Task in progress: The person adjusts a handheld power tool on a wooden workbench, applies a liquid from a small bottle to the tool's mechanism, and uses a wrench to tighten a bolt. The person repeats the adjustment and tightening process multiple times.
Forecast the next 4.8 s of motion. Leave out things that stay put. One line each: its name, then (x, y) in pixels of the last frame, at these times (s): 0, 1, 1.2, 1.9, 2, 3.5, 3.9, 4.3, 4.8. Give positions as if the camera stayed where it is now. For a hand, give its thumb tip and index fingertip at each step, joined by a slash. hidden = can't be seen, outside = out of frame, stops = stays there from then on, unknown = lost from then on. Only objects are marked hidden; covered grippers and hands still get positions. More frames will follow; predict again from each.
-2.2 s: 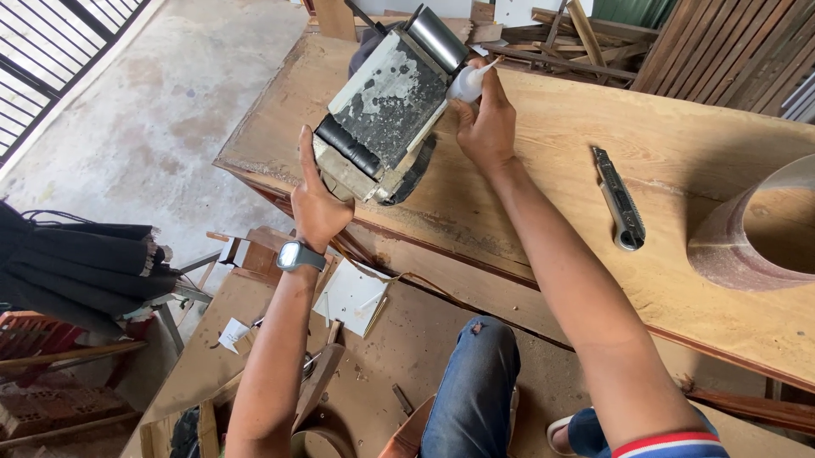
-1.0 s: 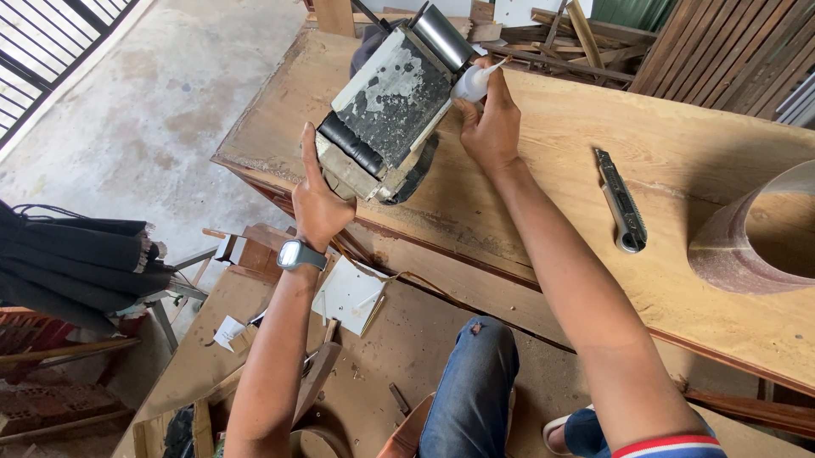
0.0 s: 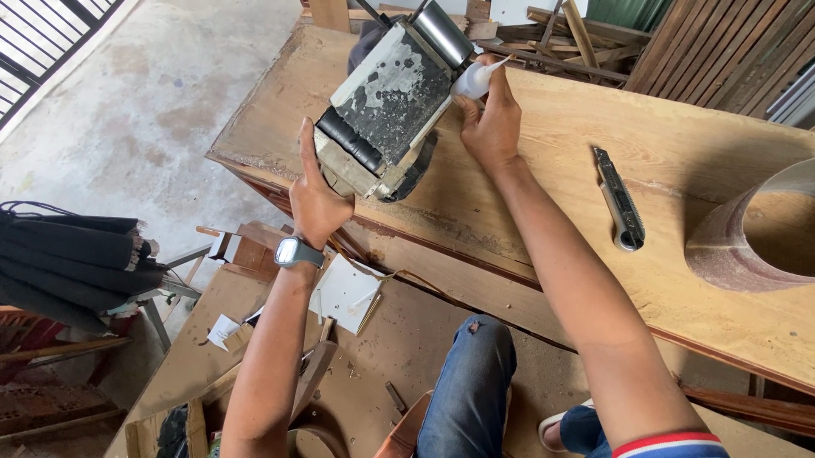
small white plastic squeeze bottle: (475, 80) (483, 76) (485, 73) (485, 80) (484, 79) (559, 160) stops
right hand: (458, 89)/(481, 59) (464, 88)/(486, 59) (466, 85)/(491, 54) (470, 91)/(493, 61) (471, 91)/(490, 63) (464, 87)/(445, 71) (447, 82)/(450, 78) (459, 78)/(456, 82) (445, 86)/(449, 78)

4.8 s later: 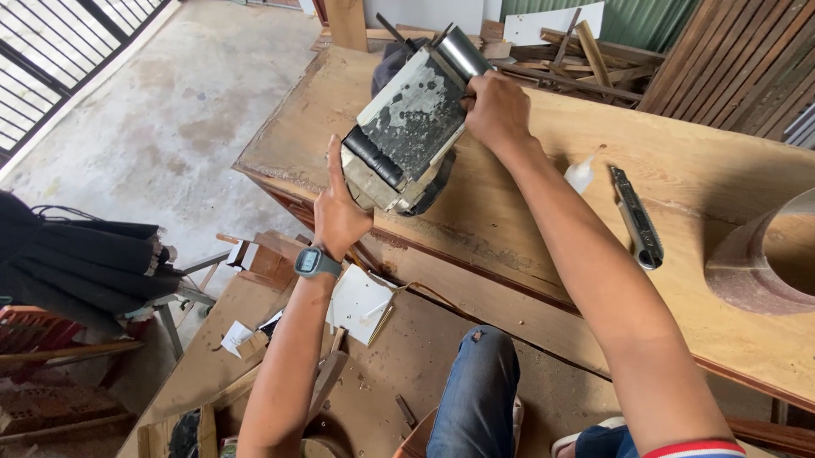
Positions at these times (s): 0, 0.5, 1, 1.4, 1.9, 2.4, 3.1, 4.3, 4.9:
belt sander: (410, 121) (410, 122) (410, 124) (413, 122) (408, 126) (400, 126) (413, 122) (446, 129) (461, 131)
black and silver utility knife: (635, 216) (635, 216) (635, 216) (631, 201) (621, 172) (405, 145) (421, 147) (498, 181) (516, 209)
left hand: (357, 209)/(331, 139) (358, 210)/(333, 138) (365, 203)/(333, 142) (371, 209)/(324, 138) (365, 206)/(327, 132) (360, 206)/(324, 132) (377, 185)/(348, 112) (421, 158)/(437, 86) (449, 158)/(472, 95)
right hand: (466, 105)/(471, 98) (389, 137)/(384, 109) (387, 135)/(388, 124) (613, 213)/(660, 208) (604, 196)/(623, 181) (402, 167)/(395, 130) (440, 169)/(426, 120) (530, 231)/(517, 203) (517, 229)/(516, 213)

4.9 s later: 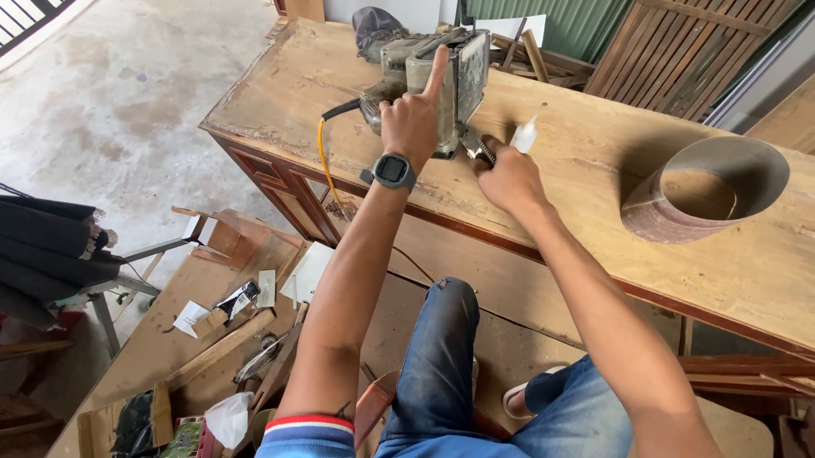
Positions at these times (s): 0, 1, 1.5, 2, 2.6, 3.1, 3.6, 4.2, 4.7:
belt sander: (430, 84) (439, 83) (442, 83) (444, 81) (447, 81) (448, 79) (447, 79) (431, 76) (397, 74)
black and silver utility knife: (478, 148) (491, 153) (492, 154) (503, 140) (499, 143) (496, 140) (495, 151) (501, 165) (482, 103)
left hand: (419, 111)/(441, 49) (410, 126)/(447, 61) (407, 128)/(442, 57) (406, 123)/(441, 53) (403, 124)/(439, 51) (404, 125)/(439, 48) (402, 124)/(435, 45) (372, 122)/(376, 46) (351, 149)/(321, 76)
right hand: (478, 163)/(477, 154) (514, 173)/(485, 145) (514, 181)/(480, 147) (505, 153)/(501, 134) (502, 153)/(495, 145) (500, 145)/(501, 140) (500, 146)/(494, 144) (502, 175)/(504, 178) (479, 110)/(476, 102)

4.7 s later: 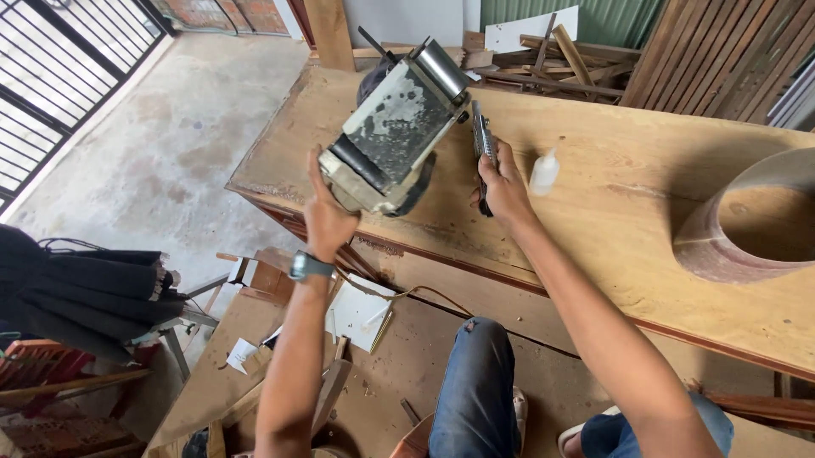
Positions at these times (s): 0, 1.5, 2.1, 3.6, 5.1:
black and silver utility knife: (485, 150) (472, 147) (467, 139) (503, 171) (508, 173)
left hand: (357, 206)/(317, 143) (358, 213)/(317, 149) (359, 212)/(318, 151) (371, 218)/(326, 160) (374, 217)/(330, 161)
right hand: (485, 155)/(483, 144) (460, 111)/(461, 147) (464, 155)/(472, 132) (466, 136)/(466, 120) (449, 137)/(463, 129)

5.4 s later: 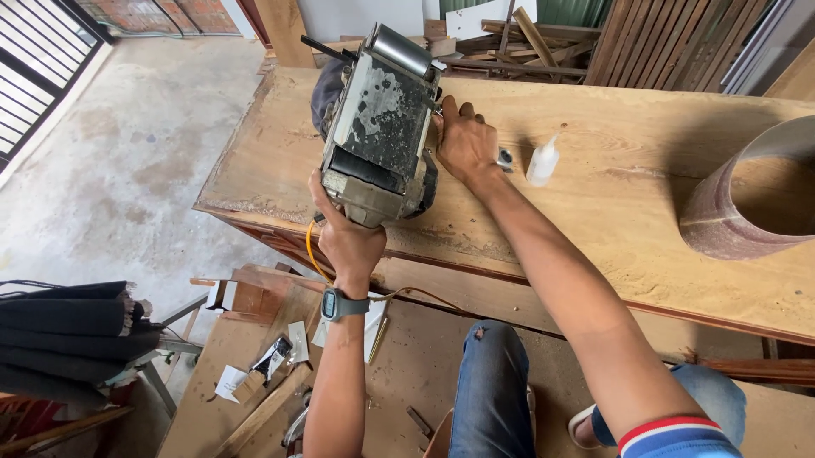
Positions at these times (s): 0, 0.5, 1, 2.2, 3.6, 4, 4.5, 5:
black and silver utility knife: (503, 158) (446, 120) (448, 111) (474, 149) (442, 132) (452, 121) (452, 140) (447, 131)
left hand: (370, 228)/(314, 172) (367, 226)/(312, 170) (367, 221)/(309, 177) (370, 227)/(317, 172) (376, 231)/(361, 227) stops
right hand: (439, 129)/(450, 121) (439, 126)/(449, 116) (445, 113)/(452, 117) (475, 119)/(463, 126) (436, 144)/(454, 134) (447, 130)/(462, 122) (446, 148)/(455, 137) (442, 141)/(454, 133)

